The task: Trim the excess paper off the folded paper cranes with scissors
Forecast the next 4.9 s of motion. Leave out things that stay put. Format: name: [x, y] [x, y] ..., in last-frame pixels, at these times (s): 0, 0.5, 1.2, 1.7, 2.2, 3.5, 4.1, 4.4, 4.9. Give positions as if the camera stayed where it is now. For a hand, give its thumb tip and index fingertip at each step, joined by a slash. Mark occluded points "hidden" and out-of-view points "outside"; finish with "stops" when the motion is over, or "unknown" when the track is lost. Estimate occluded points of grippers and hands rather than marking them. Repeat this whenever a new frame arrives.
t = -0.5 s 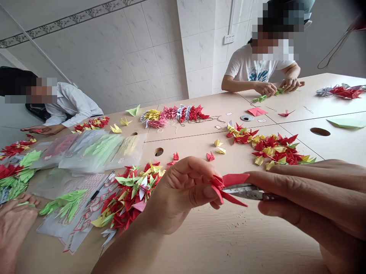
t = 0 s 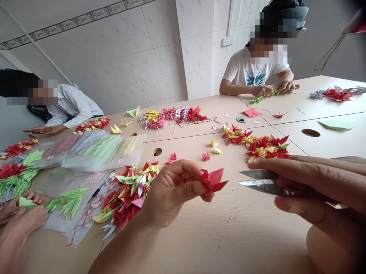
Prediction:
small metal thread scissors: hidden hidden [222, 180] [219, 181] [220, 180] [227, 176] [224, 167] [209, 158] [227, 210]
red paper crane: [213, 181] [180, 218] [200, 208] [199, 203] [199, 208] hidden hidden hidden hidden
red paper crane: [206, 157] [206, 157] [206, 157] [206, 157] [206, 157] [206, 157] [206, 157] [206, 160] [203, 201]
left hand: [209, 183]/[202, 178] [184, 215]/[177, 217] [204, 206]/[201, 203] [202, 203]/[200, 196] [201, 208]/[202, 205] [156, 198]/[159, 190] [203, 205]/[206, 208] [201, 197]/[203, 201] [199, 191]/[201, 190]

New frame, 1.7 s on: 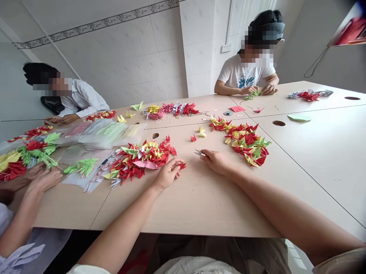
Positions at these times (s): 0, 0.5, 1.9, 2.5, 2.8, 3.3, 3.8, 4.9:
small metal thread scissors: [200, 154] [201, 154] [205, 149] [205, 144] [195, 138] [198, 163] [197, 162] [190, 168]
red paper crane: [193, 139] [193, 139] [193, 139] [193, 139] [193, 140] [184, 161] stops
left hand: [184, 165]/[184, 163] [182, 166]/[184, 167] [151, 158]/[153, 152] [184, 165]/[187, 167] [182, 158]/[184, 162] [181, 152]/[183, 155] [182, 157]/[182, 157] [181, 161]/[179, 158]
right hand: [200, 160]/[200, 155] [200, 160]/[200, 155] [203, 155]/[203, 153] [200, 147]/[201, 144] [190, 140]/[192, 139] [190, 166]/[185, 160] [187, 167]/[186, 166] [189, 168]/[191, 173]

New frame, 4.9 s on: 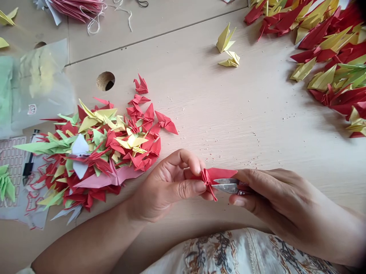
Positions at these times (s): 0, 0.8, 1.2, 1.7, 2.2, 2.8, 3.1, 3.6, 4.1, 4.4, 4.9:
small metal thread scissors: [231, 186] [229, 189] [229, 189] [230, 188] [230, 189] [234, 189] [233, 194] [240, 187] [236, 192] [232, 189] [231, 188]
right hand: [233, 199]/[235, 198] [234, 200]/[242, 207] [235, 199]/[242, 207] [235, 195]/[239, 205] [239, 199]/[245, 210] [238, 201]/[251, 212] [235, 208]/[241, 211] [239, 203]/[234, 190] [237, 205]/[242, 207] [236, 200]/[244, 206] [236, 199]/[232, 197]

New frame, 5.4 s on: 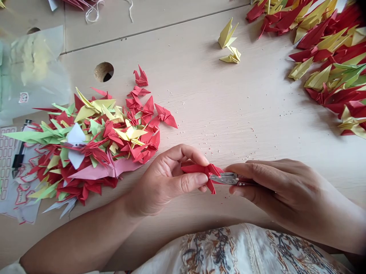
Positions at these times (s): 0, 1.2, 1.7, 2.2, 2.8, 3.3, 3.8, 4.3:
small metal thread scissors: [230, 179] [232, 180] [234, 177] [231, 178] [238, 173] [250, 176] [277, 166] [138, 156]
red paper crane: [210, 173] [209, 174] [209, 173] [210, 174] [210, 173] [214, 178] [221, 169] [91, 164]
left hand: [208, 179]/[206, 168] [211, 178]/[205, 165] [209, 176]/[204, 163] [210, 178]/[207, 166] [209, 176]/[204, 164] [213, 177]/[204, 175] [200, 161]/[186, 169] [224, 214]/[212, 207]
right hand: [223, 198]/[217, 177] [236, 186]/[232, 187] [242, 183]/[235, 183] [238, 188]/[234, 188] [239, 183]/[239, 183] [223, 187]/[238, 192] [244, 175]/[257, 184] [115, 178]/[142, 179]

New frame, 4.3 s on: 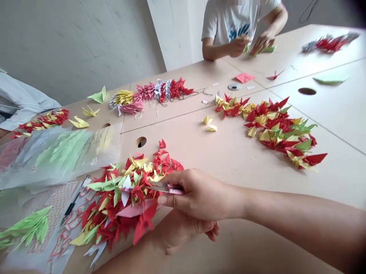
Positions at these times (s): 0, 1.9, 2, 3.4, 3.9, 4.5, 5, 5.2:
small metal thread scissors: [169, 190] [283, 158] [288, 161] [223, 234] [235, 202] [226, 193] [233, 214] [225, 208]
bunch of red, yellow and green paper cranes: hidden [248, 157] [250, 158] [238, 161] stops
left hand: [218, 225]/[214, 229] [209, 209]/[211, 211] [209, 209]/[211, 211] [201, 193]/[201, 183] [204, 198]/[199, 177] [202, 197]/[202, 189] [201, 192]/[202, 187] [203, 191]/[204, 189]
right hand: [160, 201]/[171, 202] [280, 159]/[256, 152] [283, 161]/[261, 154] [222, 222]/[199, 206] [225, 202]/[211, 195] [218, 203]/[218, 209] [238, 224]/[219, 221] [228, 211]/[216, 222]

